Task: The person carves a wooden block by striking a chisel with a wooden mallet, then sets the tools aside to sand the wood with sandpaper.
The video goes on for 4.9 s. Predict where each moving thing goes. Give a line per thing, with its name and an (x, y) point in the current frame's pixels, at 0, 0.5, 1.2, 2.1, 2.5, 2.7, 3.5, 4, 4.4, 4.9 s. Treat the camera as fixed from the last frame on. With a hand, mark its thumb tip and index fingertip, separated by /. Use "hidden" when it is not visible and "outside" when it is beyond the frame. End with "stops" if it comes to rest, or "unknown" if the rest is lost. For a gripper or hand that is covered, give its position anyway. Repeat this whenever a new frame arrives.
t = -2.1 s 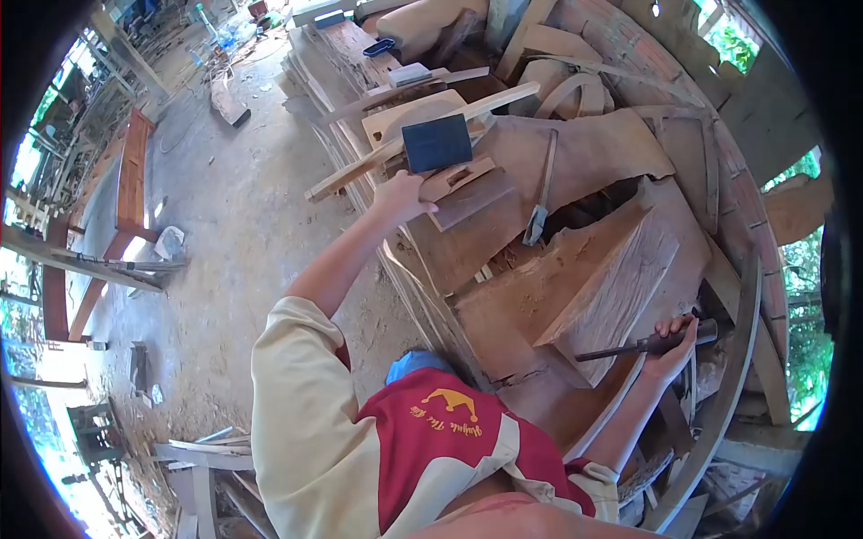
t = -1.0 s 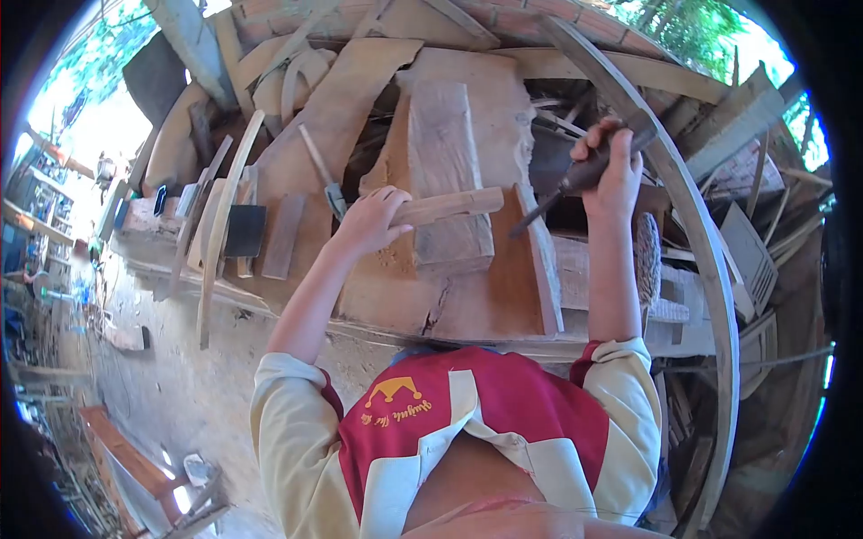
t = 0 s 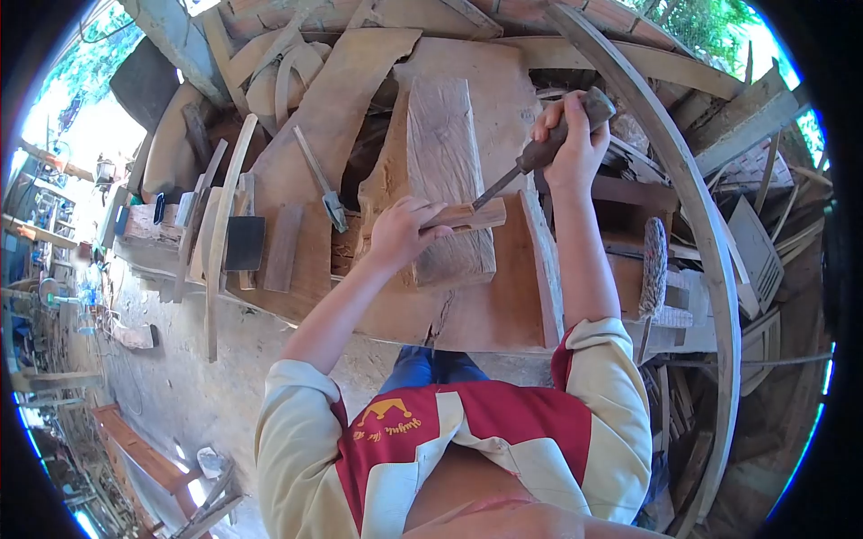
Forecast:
chisel with dark wooden handle: (538, 154) (526, 164) (499, 151) (477, 143) (479, 160) (483, 156) stops
flat wooden bar mallet: (542, 263) (542, 263) (542, 263) (542, 263) (542, 263) (542, 263) (542, 254) (681, 115) (713, 93) (584, 72)
left hand: (449, 235)/(440, 206) (449, 239)/(447, 210) (447, 239)/(451, 215) (449, 242)/(447, 216) (464, 179)/(459, 106) (509, 179)/(499, 99) (513, 163)/(495, 154) (520, 153)/(499, 152) (518, 158)/(498, 151) unknown
right hand: (568, 98)/(567, 99) (564, 115)/(557, 115) (541, 108)/(520, 109) (486, 103)/(476, 107) (476, 139)/(460, 114) (480, 145)/(466, 88) (548, 305)/(563, 283) (666, 192)/(716, 131) (699, 166)/(735, 72) (678, 178)/(675, 96)

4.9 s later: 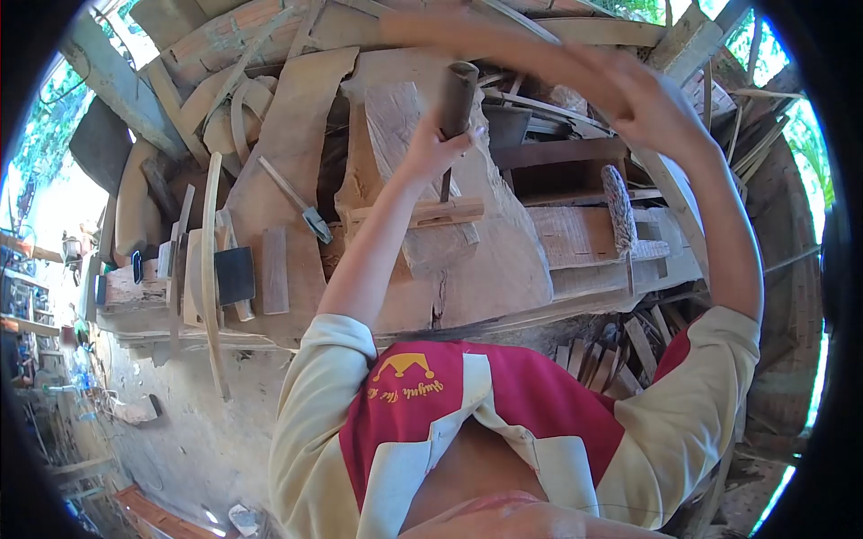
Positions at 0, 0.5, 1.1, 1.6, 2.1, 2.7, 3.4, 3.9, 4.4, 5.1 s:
chisel with dark wooden handle: (452, 130) (455, 132) (455, 137) (454, 138) (430, 138) (389, 141) (399, 140) (427, 132) (433, 130) (443, 134)
flat wooden bar mallet: (519, 49) (562, 48) (630, 40) (537, 66) (523, 178) (480, 164) (476, 164) (474, 163) (474, 162) (489, 138)
right hand: (612, 108)/(593, 48) (625, 98)/(631, 36) (631, 108)/(629, 34) (618, 138)/(586, 61) (542, 242)/(546, 187) (474, 209)/(502, 171) (476, 211)/(500, 174) (478, 209)/(503, 170) (479, 210)/(501, 170) (494, 189)/(509, 147)

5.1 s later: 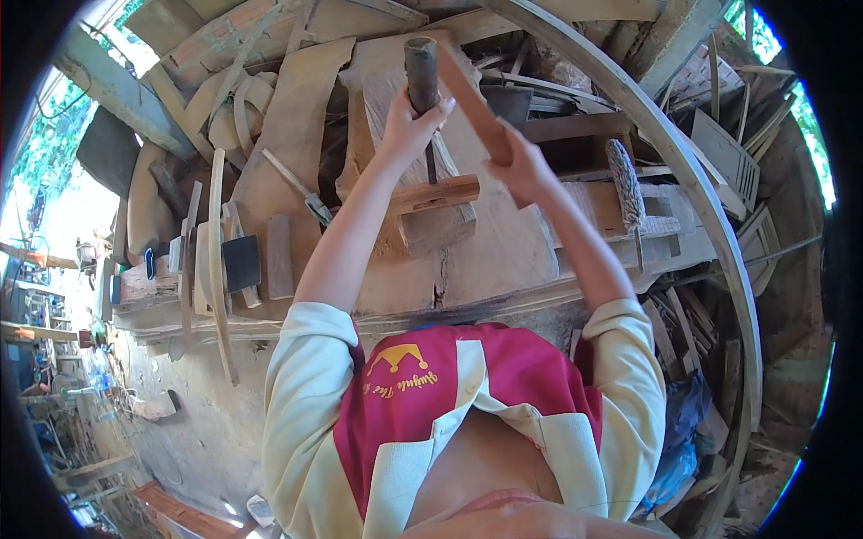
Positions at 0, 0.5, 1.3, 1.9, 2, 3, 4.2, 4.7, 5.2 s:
chisel with dark wooden handle: (426, 109) (421, 106) (434, 108) (425, 110) (425, 110) (400, 131) (386, 210) (318, 161) (361, 145)
flat wooden bar mallet: (479, 112) (480, 99) (491, 67) (458, 20) outside (519, 94) (494, 200) stops
left hand: (453, 102)/(435, 97) (451, 98)/(433, 95) (461, 98)/(440, 98) (455, 105)/(436, 102) (452, 102)/(434, 99) (424, 136)/(409, 120) (399, 219)/(388, 195) (331, 137)/(317, 136) (372, 124)/(360, 120)
right hand: (486, 162)/(499, 120) (486, 154)/(501, 107) (503, 125)/(515, 77) (562, 66)/outside (571, 35)/outside (552, 154)/(553, 106) (448, 213)/(446, 180) (468, 206)/(471, 170) (682, 444)/(639, 439)

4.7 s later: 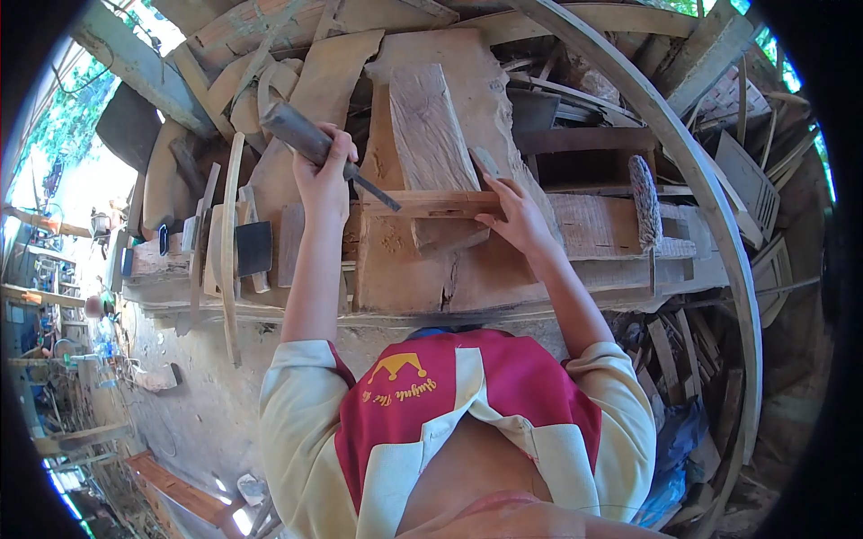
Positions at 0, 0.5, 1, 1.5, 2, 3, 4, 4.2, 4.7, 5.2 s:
chisel with dark wooden handle: (333, 158) (378, 145) (385, 137) (389, 128) (410, 127) (419, 125) (417, 116) (421, 116) (433, 112) (449, 113)
left hand: (347, 135)/(334, 133) (390, 124)/(379, 119) (400, 118)/(388, 113) (412, 116)/(398, 108) (437, 116)/(429, 110) (448, 107)/(436, 109) (445, 92)/(430, 97) (451, 93)/(436, 97) (464, 91)/(445, 94) (480, 98)/(460, 104)
right hand: (483, 213)/(489, 177) (656, 495)/(611, 488) (681, 491)/(636, 522) outside/(693, 513) (632, 468)/(596, 457) (528, 242)/(540, 221) (527, 241)/(541, 213) (501, 217)/(515, 178) (476, 209)/(481, 182) (477, 211)/(480, 180)

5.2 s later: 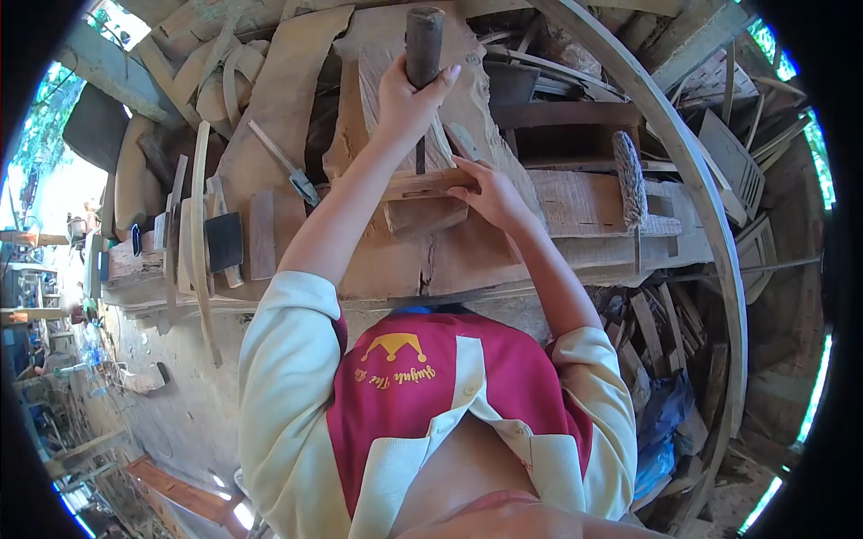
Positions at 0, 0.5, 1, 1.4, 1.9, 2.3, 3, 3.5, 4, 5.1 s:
chisel with dark wooden handle: (422, 89) (414, 90) (415, 88) (414, 89) (412, 93) (408, 94) (412, 102) (412, 109) (412, 109) (363, 112)
flat wooden bar mallet: (487, 183) (485, 179) (499, 171) (558, 138) outside outside outside (498, 20) (652, 33) (496, 195)
left hand: (456, 72)/(434, 78) (444, 74)/(425, 70) (449, 75)/(422, 77) (450, 76)/(423, 79) (445, 81)/(420, 83) (439, 82)/(419, 80) (439, 93)/(423, 85) (439, 98)/(420, 96) (439, 103)/(421, 101) (385, 87)/(376, 94)
right hand: (454, 192)/(456, 159) (489, 208)/(513, 178) (528, 222)/(538, 198) (556, 182)/(565, 153) (596, 76)/outside (629, 57)/outside (644, 48)/outside (616, 106)/(597, 33) (649, 104)/(689, 40) (509, 251)/(523, 216)

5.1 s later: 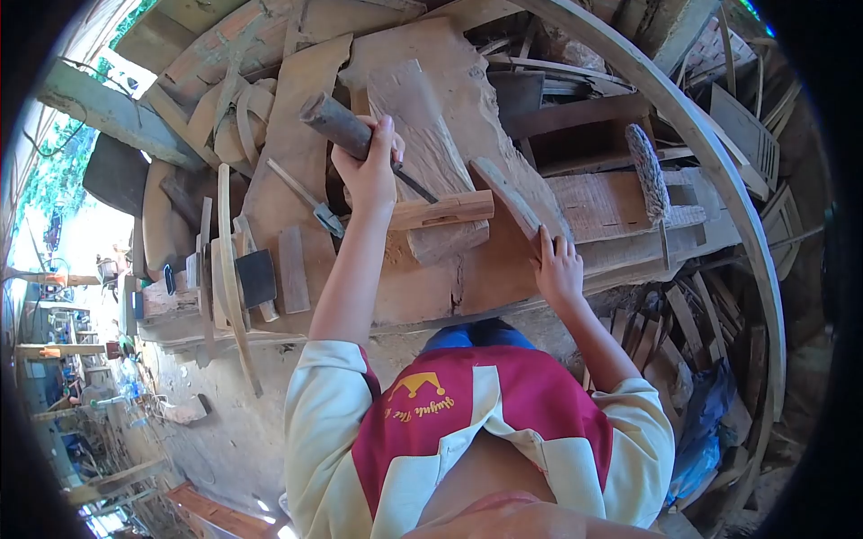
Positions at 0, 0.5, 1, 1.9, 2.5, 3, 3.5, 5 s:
small slotted wooden block: (430, 212) (430, 212) (430, 212) (430, 212) (430, 212) (420, 209) (431, 207) (426, 189)
chisel with dark wooden handle: (369, 148) (384, 134) (431, 113) (427, 119) (428, 121) (381, 105) (400, 198) (357, 143)
flat wooden bar mallet: (515, 209) (515, 209) (515, 209) (554, 165) outside (560, 8) (530, 185) (517, 199)
left hand: (388, 120)/(380, 129) (398, 99)/(389, 107) (466, 94)/(449, 96) (453, 102)/(437, 110) (454, 113)/(437, 111) (404, 99)/(391, 95) (421, 216)/(416, 183) (396, 120)/(379, 137)
right hand: (536, 263)/(545, 226) (537, 261)/(545, 226) (536, 261)/(545, 225) (563, 214)/(569, 187) (617, 54)/outside (614, 90)/(603, 6) (563, 237)/(562, 192) (541, 245)/(543, 211)

